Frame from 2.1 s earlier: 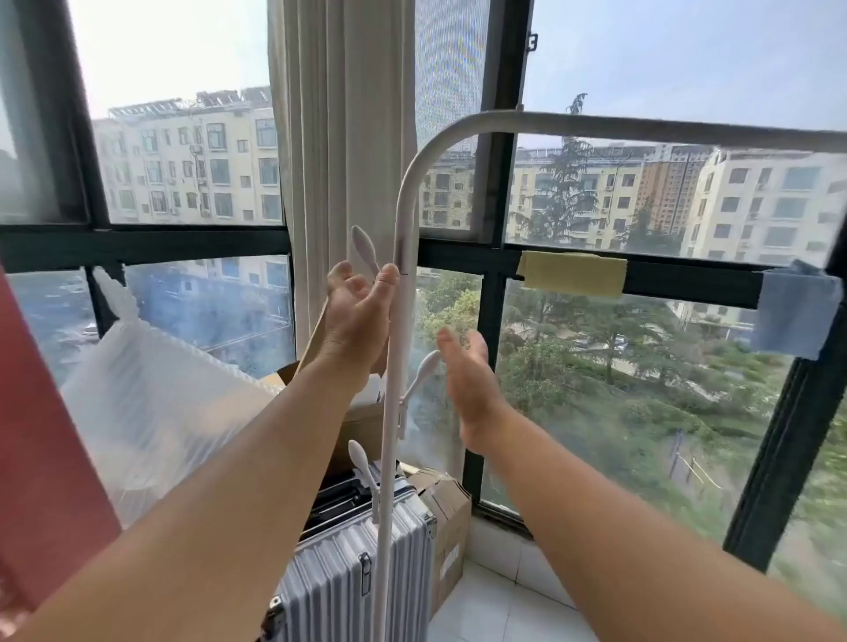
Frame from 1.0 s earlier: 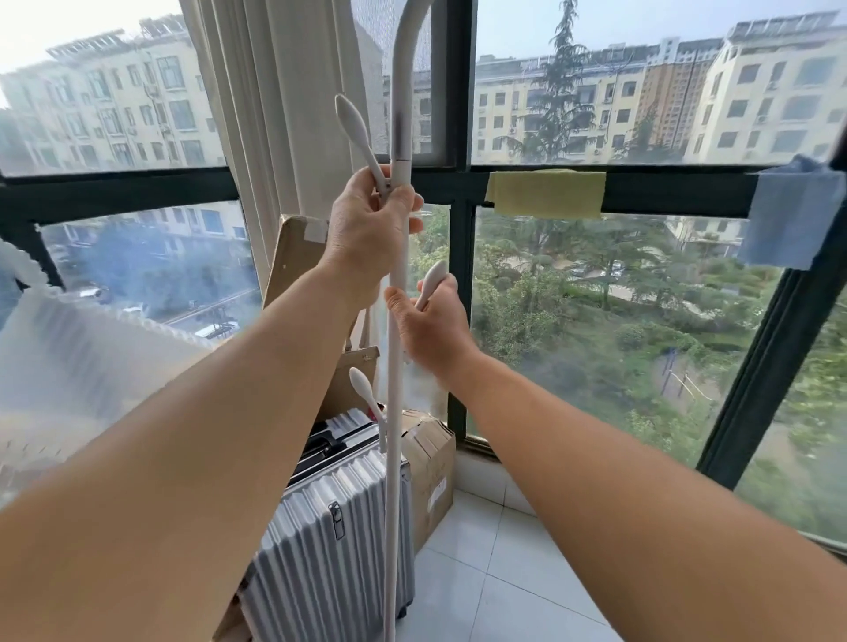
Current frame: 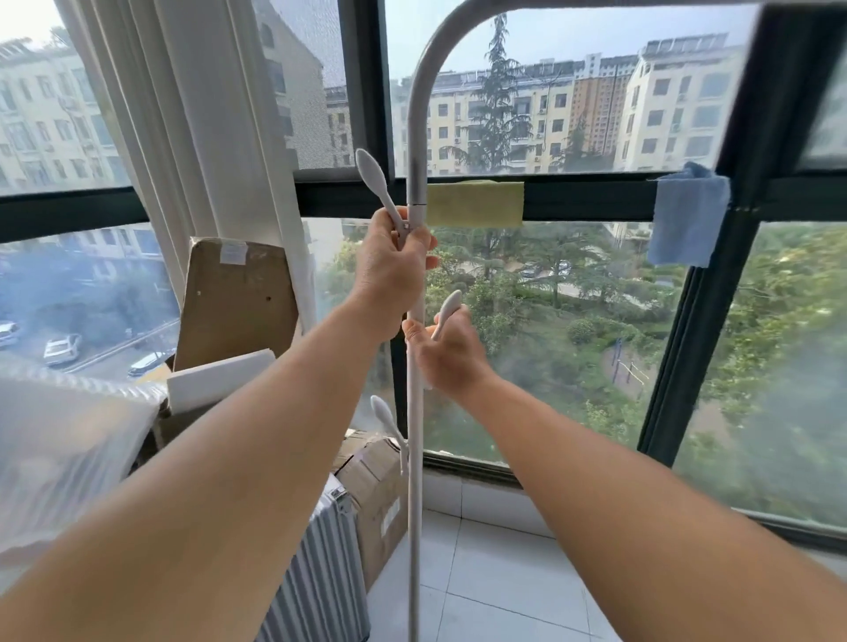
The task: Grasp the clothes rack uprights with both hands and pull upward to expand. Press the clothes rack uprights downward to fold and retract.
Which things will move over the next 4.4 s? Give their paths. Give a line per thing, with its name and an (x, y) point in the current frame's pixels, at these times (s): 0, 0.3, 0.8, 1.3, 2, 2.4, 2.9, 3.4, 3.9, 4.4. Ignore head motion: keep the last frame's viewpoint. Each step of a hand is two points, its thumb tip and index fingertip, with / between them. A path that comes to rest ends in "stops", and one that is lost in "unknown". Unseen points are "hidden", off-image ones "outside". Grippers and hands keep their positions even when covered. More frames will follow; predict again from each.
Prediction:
white metal clothes rack: (416, 377) (501, 365) (614, 348) (621, 287) (639, 294) (689, 303) outside outside outside outside
left hand: (420, 220)/(421, 216) (517, 221)/(517, 214) (649, 218)/(646, 210) (654, 215)/(661, 201) (671, 219)/(678, 205) (722, 227)/(738, 206) outside outside outside outside
right hand: (407, 315)/(431, 314) (495, 312)/(512, 313) (607, 302)/(622, 309) (614, 291)/(622, 306) (629, 306)/(635, 306) (674, 324)/(689, 314) outside outside outside outside

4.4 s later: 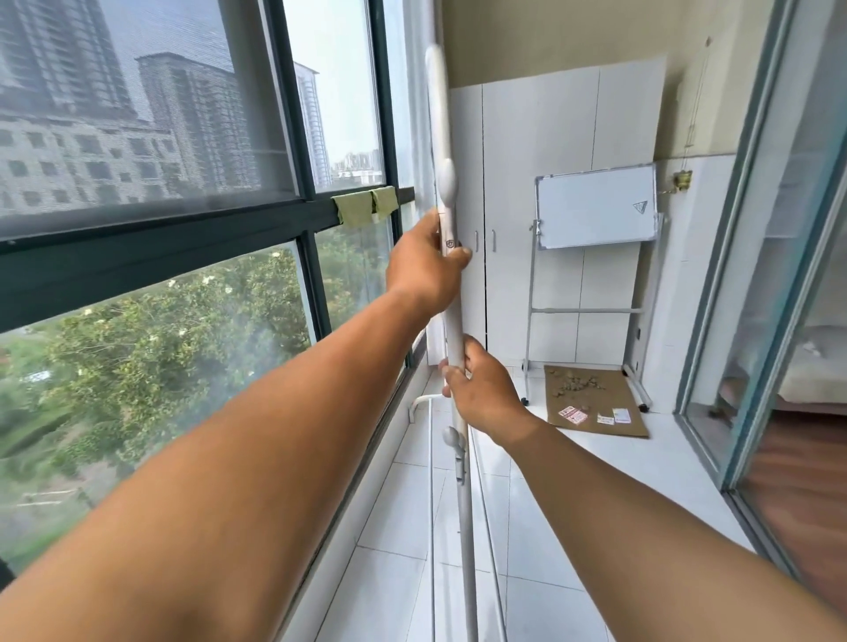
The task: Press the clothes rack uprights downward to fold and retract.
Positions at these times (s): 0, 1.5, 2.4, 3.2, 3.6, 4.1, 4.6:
white metal clothes rack: (454, 339) (442, 263) (452, 249) (437, 251) (396, 252) (362, 253) (367, 255)
left hand: (464, 250)/(461, 234) (447, 217)/(442, 214) (453, 215)/(453, 201) (436, 215)/(429, 194) (395, 218)/(392, 198) (359, 219)/(352, 200) (366, 220)/(361, 199)
right hand: (445, 362)/(442, 352) (440, 282)/(436, 277) (449, 265)/(445, 260) (432, 265)/(431, 261) (394, 265)/(393, 263) (362, 267)/(360, 265) (367, 268)/(365, 268)

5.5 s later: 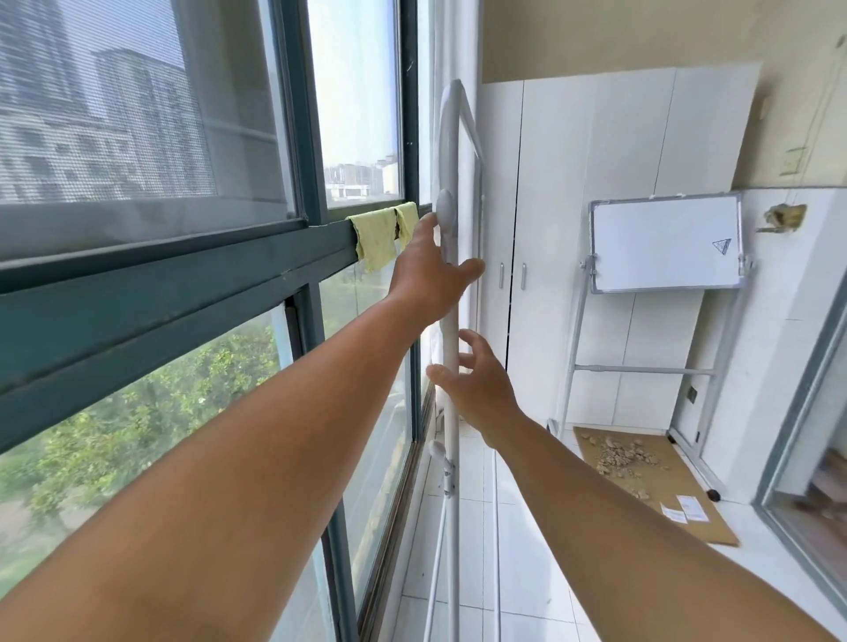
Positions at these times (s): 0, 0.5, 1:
white metal clothes rack: (450, 344) (449, 343) (450, 362)
left hand: (482, 258)/(444, 220) (455, 261)/(435, 216) (488, 260)/(427, 214)
right hand: (432, 364)/(456, 327) (449, 359)/(444, 340) (457, 346)/(483, 320)

